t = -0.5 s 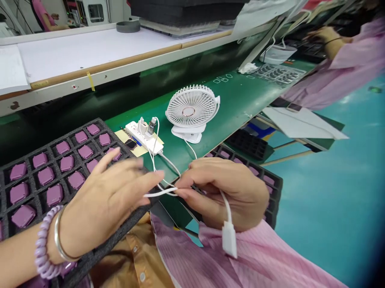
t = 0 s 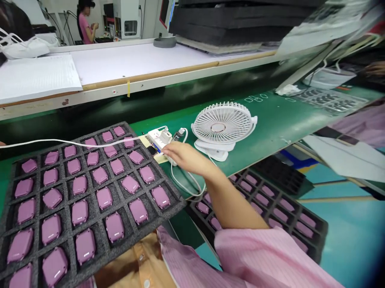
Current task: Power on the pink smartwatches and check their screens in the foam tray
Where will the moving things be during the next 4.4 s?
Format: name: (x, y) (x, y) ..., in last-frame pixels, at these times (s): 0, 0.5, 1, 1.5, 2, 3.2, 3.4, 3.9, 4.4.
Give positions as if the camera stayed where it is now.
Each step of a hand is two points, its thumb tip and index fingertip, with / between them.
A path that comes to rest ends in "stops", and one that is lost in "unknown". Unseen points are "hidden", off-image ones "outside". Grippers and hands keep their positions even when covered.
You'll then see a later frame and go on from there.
white magnetic charging cable: (119, 170) (84, 150) (98, 153) (101, 153) (91, 149) (90, 149) (90, 148) (89, 148) (93, 151)
white magnetic charging cable: (186, 189) hidden hidden hidden (170, 177) (175, 184) (174, 184) (175, 183) (169, 176)
pink smartwatch: (29, 166) (29, 166) (29, 166) (27, 169) (25, 165) (27, 164) (26, 164) (28, 165) (21, 166)
right hand: (168, 151)/(164, 156) (155, 154)/(157, 151) (154, 155)/(154, 156) (152, 154)/(155, 153) (153, 147)/(159, 139) (149, 149)/(156, 143) (149, 151)/(154, 146) (151, 149)/(158, 145) (153, 151)/(153, 144)

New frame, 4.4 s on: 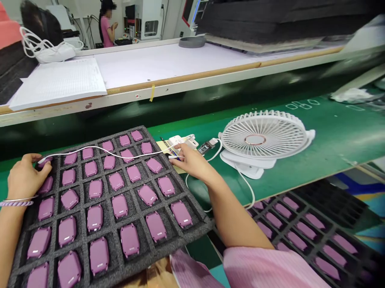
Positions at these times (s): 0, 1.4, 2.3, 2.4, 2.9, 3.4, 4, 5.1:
white magnetic charging cable: (108, 152) (121, 132) (126, 134) (125, 133) (129, 131) (134, 130) (133, 129) (133, 135)
white magnetic charging cable: (189, 187) (192, 139) (207, 160) stops
left hand: (51, 161)/(41, 158) (73, 164)/(74, 163) (73, 152)/(70, 162) (75, 152)/(71, 161) (75, 152)/(76, 158) (74, 151)/(77, 156) (73, 151)/(76, 157) (82, 145)/(87, 145)
right hand: (171, 158)/(171, 150) (143, 133)/(141, 138) (130, 141)/(127, 144) (130, 138)/(127, 142) (127, 138)/(124, 142) (127, 137)/(125, 142) (128, 136)/(127, 142) (116, 140)/(114, 142)

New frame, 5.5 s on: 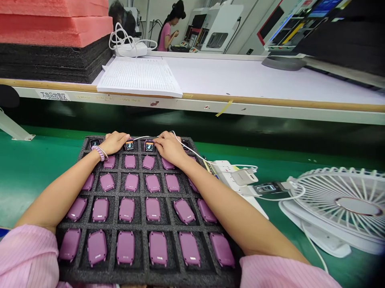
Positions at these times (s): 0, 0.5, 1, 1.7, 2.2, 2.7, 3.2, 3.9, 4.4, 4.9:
white magnetic charging cable: (180, 142) (195, 142) (172, 136) (163, 153) (165, 148) (167, 150) (167, 147) (170, 153) (175, 153) (177, 151)
white magnetic charging cable: (274, 199) (278, 199) (232, 211) (271, 198) (272, 199) (268, 199) (268, 200) (269, 200) (271, 201) (256, 199)
left hand: (129, 135)/(131, 141) (129, 137)/(130, 142) (108, 116)/(109, 115) (92, 163)/(96, 157) (90, 147)/(92, 150) (100, 152)/(94, 159) (98, 154)/(90, 161) (111, 166)/(113, 163) (111, 148)/(111, 153) (117, 152)/(112, 160)
right hand: (156, 143)/(151, 142) (163, 138)/(159, 140) (200, 165)/(195, 166) (200, 160)/(193, 161) (197, 157)/(190, 157) (179, 162)/(174, 164) (175, 157)/(170, 159) (175, 157)/(171, 161) (172, 154)/(169, 158) (156, 159)/(153, 166)

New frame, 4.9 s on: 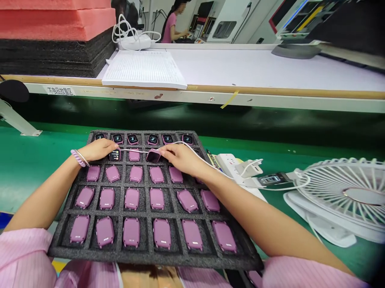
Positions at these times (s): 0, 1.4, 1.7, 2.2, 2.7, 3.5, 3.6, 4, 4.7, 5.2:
white magnetic charging cable: (180, 143) (176, 142) (177, 142) (179, 141) (183, 138) (188, 128) (185, 125) (185, 127) (170, 136) (165, 169)
white magnetic charging cable: (259, 188) (228, 183) (228, 183) (230, 183) (237, 184) (254, 219) (263, 231) (272, 191) (275, 193) (279, 191)
pink smartwatch: hidden hidden hidden hidden hidden (208, 174) (203, 175) stops
left hand: (121, 146)/(116, 154) (120, 150)/(119, 152) (119, 150)/(117, 152) (124, 144)/(122, 145) (136, 155)/(135, 150) (137, 146)/(131, 153) (137, 147)/(131, 153) (137, 147)/(132, 152) (92, 134)/(88, 134) (97, 178)/(97, 174)
right hand: (160, 152)/(156, 159) (159, 151)/(154, 153) (160, 151)/(153, 153) (159, 151)/(153, 153) (164, 145)/(158, 150) (216, 170)/(206, 173) (213, 168)/(204, 171) (208, 167)/(200, 169) stops

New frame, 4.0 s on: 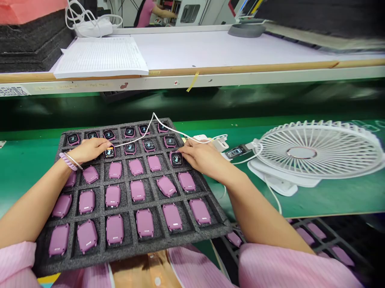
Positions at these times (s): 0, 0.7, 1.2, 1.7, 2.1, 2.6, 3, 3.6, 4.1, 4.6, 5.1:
white magnetic charging cable: (156, 117) (140, 127) (144, 160) (143, 147) (139, 149) (139, 152) (141, 145) (143, 146) (141, 145) (144, 145) (147, 136)
white magnetic charging cable: (235, 163) (237, 165) (239, 163) (229, 164) (227, 167) (225, 168) (217, 167) (214, 168) stops
pink smartwatch: (70, 180) (70, 180) (69, 177) (63, 172) (68, 179) (68, 176) stops
left hand: (113, 144)/(111, 149) (54, 138)/(52, 138) (73, 184)/(75, 179) (65, 164)/(67, 164) (70, 168)/(74, 173) (71, 164)/(70, 167) (95, 179)/(94, 171) (92, 167)/(96, 169) (95, 166)/(94, 174) (97, 165)/(94, 169) (118, 176)/(121, 168)
right hand: (183, 152)/(177, 155) (182, 155)/(176, 158) (182, 154)/(177, 157) (165, 158)/(163, 163) (162, 160)/(160, 165) (162, 158)/(158, 162) (162, 158)/(156, 161) (146, 166)/(142, 170) (143, 161)/(139, 166) stops

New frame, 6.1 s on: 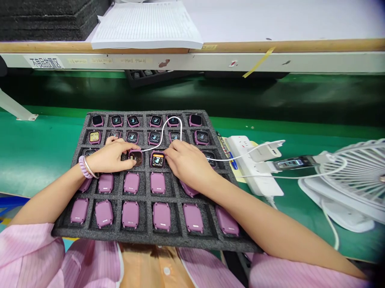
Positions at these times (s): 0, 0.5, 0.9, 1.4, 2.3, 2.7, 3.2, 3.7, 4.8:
white magnetic charging cable: (180, 126) (181, 127) (180, 127) (186, 127) (166, 167) (170, 160) (166, 158) (164, 157) (169, 153)
white magnetic charging cable: (253, 176) (253, 176) (257, 177) (256, 179) (283, 243) (290, 253) (283, 244) (273, 231) (273, 194)
pink smartwatch: (216, 189) (216, 189) (216, 189) (216, 189) (216, 189) (235, 194) (221, 185) (222, 185) hidden
left hand: (137, 160)/(140, 154) (131, 154)/(140, 153) (137, 148)/(140, 154) (134, 145)/(132, 144) (83, 185)/(89, 173) (79, 172)/(85, 169) (80, 170)/(85, 170) (84, 171)/(86, 170) (106, 187)/(109, 186)
right hand: (166, 155)/(165, 158) (166, 155)/(165, 157) (166, 155)/(165, 157) (168, 150)/(166, 153) (244, 189)/(232, 192) (244, 186)/(230, 188) (236, 179)/(221, 178) (236, 173)/(224, 176) (199, 179)/(193, 181)

